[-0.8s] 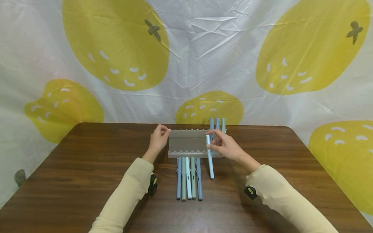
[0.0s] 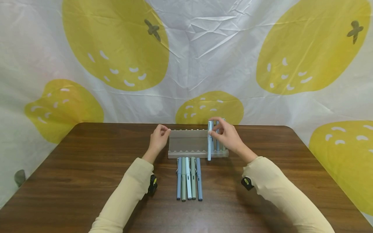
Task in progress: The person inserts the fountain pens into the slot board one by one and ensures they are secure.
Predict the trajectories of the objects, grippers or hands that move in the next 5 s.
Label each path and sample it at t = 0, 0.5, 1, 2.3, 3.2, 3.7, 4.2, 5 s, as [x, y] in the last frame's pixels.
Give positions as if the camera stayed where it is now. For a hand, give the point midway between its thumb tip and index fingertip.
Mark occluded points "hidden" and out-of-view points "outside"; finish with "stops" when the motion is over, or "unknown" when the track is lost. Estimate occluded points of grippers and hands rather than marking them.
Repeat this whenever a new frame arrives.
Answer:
right hand: [209, 126] [210, 120] [210, 122] [208, 125] [206, 123] [206, 123] [207, 123] [205, 142]

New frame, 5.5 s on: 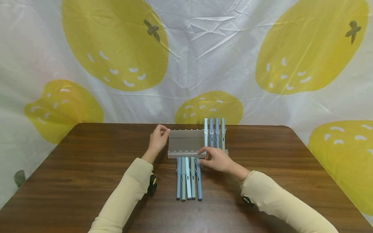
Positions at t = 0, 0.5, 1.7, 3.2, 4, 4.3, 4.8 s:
slate blue fountain pen: [199, 179] [199, 179] [209, 180] [204, 136] [201, 136] stops
right hand: [200, 155] [197, 161] [202, 160] [205, 121] [202, 125] stops

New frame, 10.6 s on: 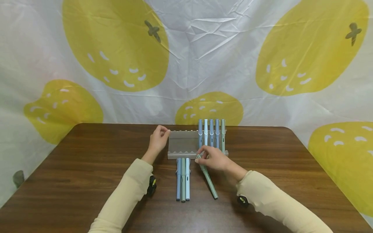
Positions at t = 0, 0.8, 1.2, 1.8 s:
sage green fountain pen: [207, 177] [203, 158] [201, 149] [199, 136]
right hand: [198, 155] [201, 138] [201, 131] [201, 121]

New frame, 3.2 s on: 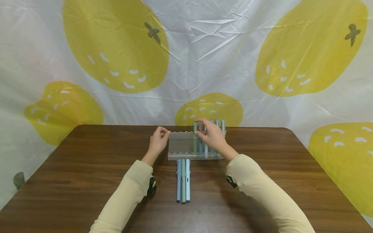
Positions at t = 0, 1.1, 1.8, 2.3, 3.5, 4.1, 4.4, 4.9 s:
pale blue fountain pen: [188, 181] [188, 181] [188, 181] [188, 181] [188, 181] [192, 182] [195, 183] [199, 184]
right hand: [197, 126] [196, 126] [196, 126] [196, 137] [189, 161] [190, 162] stops

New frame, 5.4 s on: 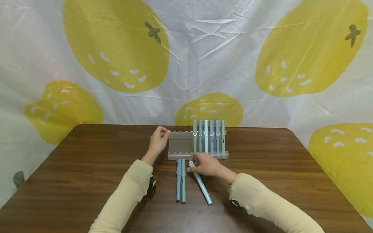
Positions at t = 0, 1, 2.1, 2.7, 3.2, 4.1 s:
pale blue fountain pen: [200, 183] [195, 155] [191, 135] [190, 139] stops
right hand: [191, 163] [194, 135] [194, 120] [191, 126] stops

